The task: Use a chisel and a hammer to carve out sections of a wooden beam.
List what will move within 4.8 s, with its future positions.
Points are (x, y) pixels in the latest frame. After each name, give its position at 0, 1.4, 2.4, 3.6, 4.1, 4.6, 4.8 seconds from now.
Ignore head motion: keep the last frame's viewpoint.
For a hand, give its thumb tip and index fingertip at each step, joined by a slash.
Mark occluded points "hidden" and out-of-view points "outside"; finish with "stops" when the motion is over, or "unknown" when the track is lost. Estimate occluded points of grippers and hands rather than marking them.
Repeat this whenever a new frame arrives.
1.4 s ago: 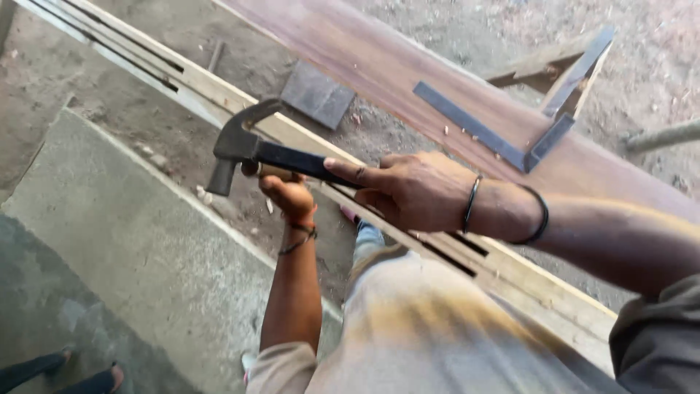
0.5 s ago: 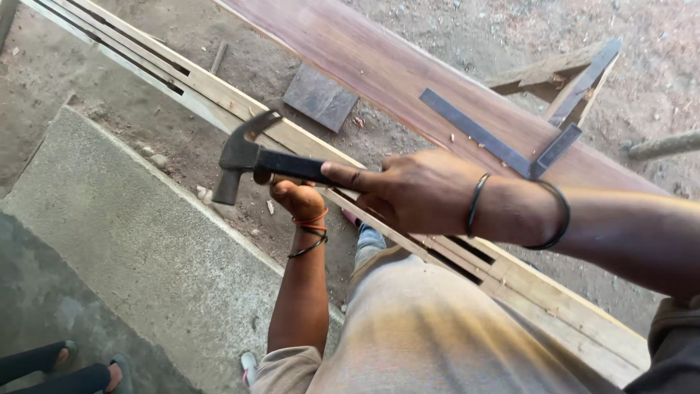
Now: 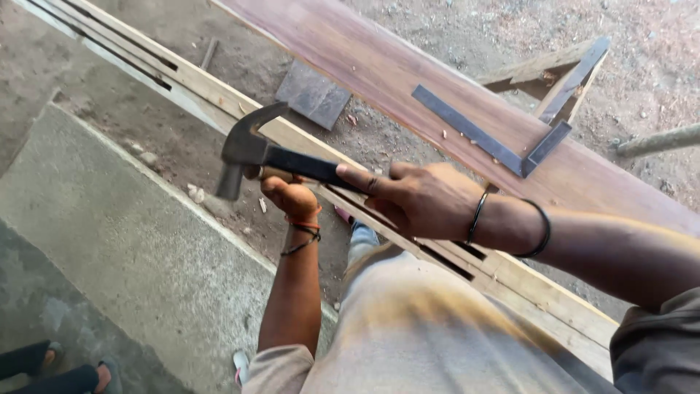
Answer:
claw hammer with black handle: (300, 165) (426, 208) (424, 218) (424, 215) (413, 191) (295, 178) (299, 173)
chisel with wooden handle: (284, 176) (262, 163) (258, 157) (255, 163) (275, 164) hidden hidden
left hand: (268, 182)/(279, 166) (219, 158)/(256, 155) (223, 156)/(256, 146) (216, 170)/(250, 154) (249, 178)/(273, 157) (284, 179)/(289, 166) (284, 176)/(294, 175)
right hand: (372, 210)/(342, 170) (466, 254)/(454, 218) (464, 257)/(449, 223) (464, 254)/(449, 222) (456, 237)/(441, 199) (391, 222)/(346, 183) (386, 220)/(351, 175)

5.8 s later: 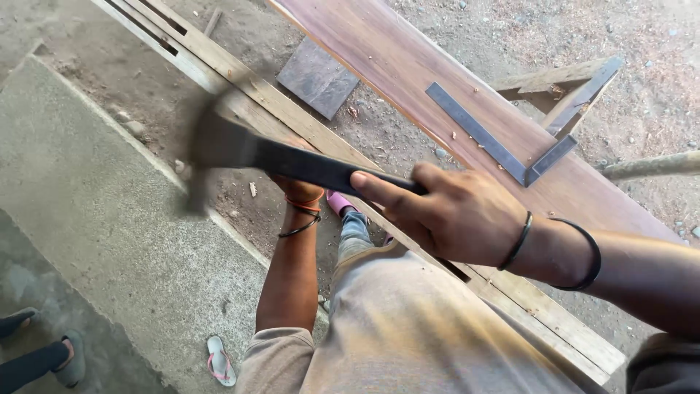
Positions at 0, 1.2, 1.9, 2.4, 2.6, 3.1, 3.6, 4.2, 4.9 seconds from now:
claw hammer with black handle: (297, 164) (319, 155) (316, 152) (321, 156) (369, 160) (433, 203) (427, 212) stops
chisel with wooden handle: hidden hidden hidden (295, 157) (300, 163) (289, 140) (264, 111) (262, 129) (262, 113)
left hand: (295, 143)/(293, 143) (289, 157)/(300, 144) (285, 161)/(304, 146) (292, 155)/(299, 154) (292, 176)/(309, 164) (276, 145)/(296, 130) (241, 102)/(270, 108) (225, 110)/(262, 114) (237, 112)/(263, 105)
right hand: (396, 221)/(359, 180) (397, 210)/(361, 167) (392, 213)/(369, 165) (390, 216)/(367, 167) (420, 217)/(415, 160) (466, 255)/(468, 217) (461, 261)/(460, 224) (458, 262)/(456, 222) (456, 262)/(455, 224)

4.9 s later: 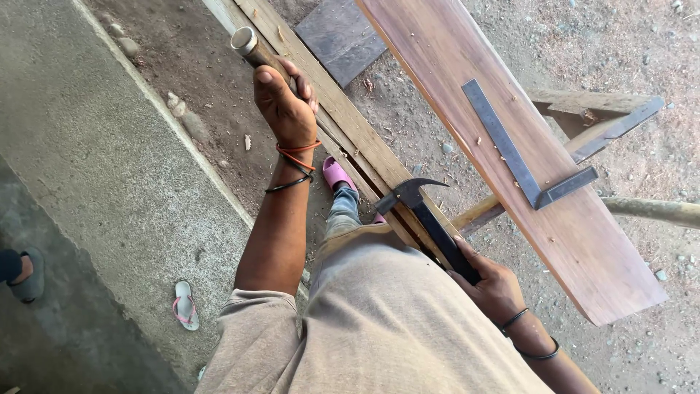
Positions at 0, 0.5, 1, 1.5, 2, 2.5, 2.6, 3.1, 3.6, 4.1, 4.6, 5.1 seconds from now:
claw hammer with black handle: (431, 224) (431, 225) (430, 223) (429, 223) (429, 224) (434, 208) (436, 189) (328, 131) (269, 96) (320, 109) (343, 132) (344, 141)
chisel with wooden handle: (287, 79) (287, 81) (283, 81) (280, 80) (278, 90) (296, 99) (298, 106) hidden hidden hidden hidden (296, 141)
left hand: (260, 72)/(289, 69) (258, 74)/(289, 73) (253, 75)/(286, 73) (245, 70)/(283, 71) (245, 85)/(276, 80) (272, 103)/(298, 87) (275, 110)/(300, 93) (292, 127)/(310, 112) (323, 129)/(304, 106) (293, 132)/(305, 108) (296, 137)/(310, 123) (298, 134)/(315, 128)
right hand: (450, 277)/(457, 239) (450, 277)/(457, 239) (450, 277)/(457, 238) (449, 277)/(456, 238) (448, 277)/(455, 238) (457, 260)/(463, 223) (459, 243)/(466, 201) (405, 206)/(397, 132) (417, 230)/(431, 158) (425, 226)/(416, 153) (414, 214)/(398, 152) (414, 214)/(381, 156)

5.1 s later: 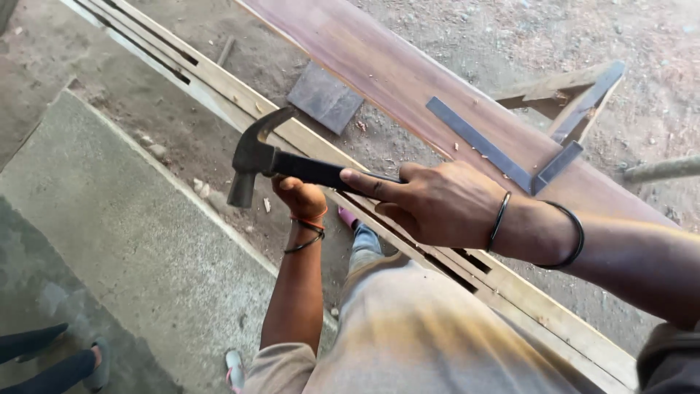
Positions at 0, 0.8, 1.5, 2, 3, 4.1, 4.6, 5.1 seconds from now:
claw hammer with black handle: (306, 170) (304, 160) (460, 184) (431, 226) (431, 222) (430, 222) (427, 202) (313, 173)
chisel with wooden handle: (291, 182) (284, 167) (277, 154) (283, 155) (267, 148) (259, 157) (299, 160) (304, 168)
left hand: (288, 175)/(307, 166) (293, 177)/(301, 163) (251, 151)/(276, 143) (248, 139)/(280, 142) (231, 150)/(262, 137) (221, 163)/(254, 147) (282, 172)/(303, 150) (308, 177)/(308, 156)
right hand: (384, 214)/(340, 173) (381, 218)/(351, 170) (483, 239)/(486, 196) (467, 270)/(462, 232) (462, 266)/(458, 228) (462, 265)/(457, 227) (462, 248)/(456, 209) (405, 218)/(376, 175)

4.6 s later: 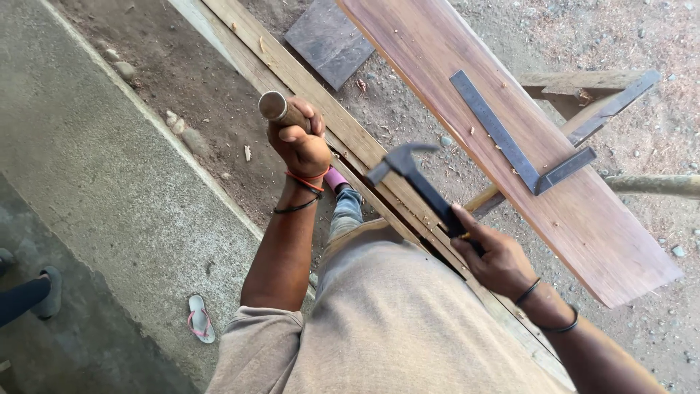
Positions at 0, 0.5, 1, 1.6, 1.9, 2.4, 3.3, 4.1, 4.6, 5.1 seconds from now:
claw hammer with black handle: (429, 194) (334, 151) (300, 189) (294, 171) (336, 165) (336, 157) (328, 167) (450, 166) (432, 217) (432, 215)
chisel with wooden handle: (302, 124) (306, 135) (310, 145) (304, 139) hidden hidden (306, 134) (284, 111) (272, 108) (267, 92)
left hand: (283, 135)/(307, 112) (310, 147)/(310, 121) (306, 148)/(310, 135) (300, 137)/(310, 129) (297, 147)/(307, 134) (314, 134)/(314, 133) (304, 133)/(310, 127) (243, 102)/(283, 100) (226, 80)/(267, 92) (225, 79)/(264, 80)
right hand: (454, 247)/(457, 206) (426, 219)/(413, 170) (423, 253)/(417, 210) (415, 246)/(413, 198) (411, 224)/(390, 177) (411, 221)/(383, 176) (411, 237)/(395, 193) (465, 229)/(475, 188) (459, 268)/(458, 231) (457, 264)/(458, 226)

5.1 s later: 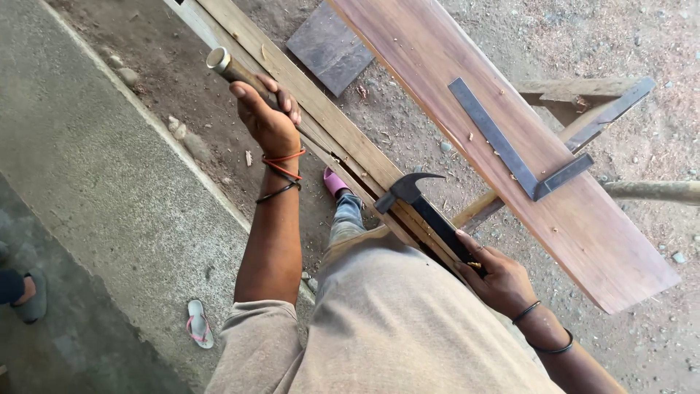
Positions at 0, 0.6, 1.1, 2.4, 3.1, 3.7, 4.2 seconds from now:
claw hammer with black handle: (434, 220) (433, 219) (435, 220) (326, 138) (326, 142) (328, 145) (325, 138)
chisel with wooden handle: (271, 100) (273, 102) (263, 121) hidden hidden hidden hidden
left hand: (231, 87)/(268, 88) (231, 87)/(270, 87) (217, 122)/(257, 106) (287, 132)/(303, 126) (287, 144)/(303, 130) (289, 142)/(310, 129) (285, 143)/(309, 131)
right hand: (459, 269)/(460, 231) (460, 269)/(461, 230) (460, 269)/(462, 229) (408, 205)/(379, 156) (406, 204)/(375, 156) (408, 216)/(368, 163) (402, 219)/(396, 166)

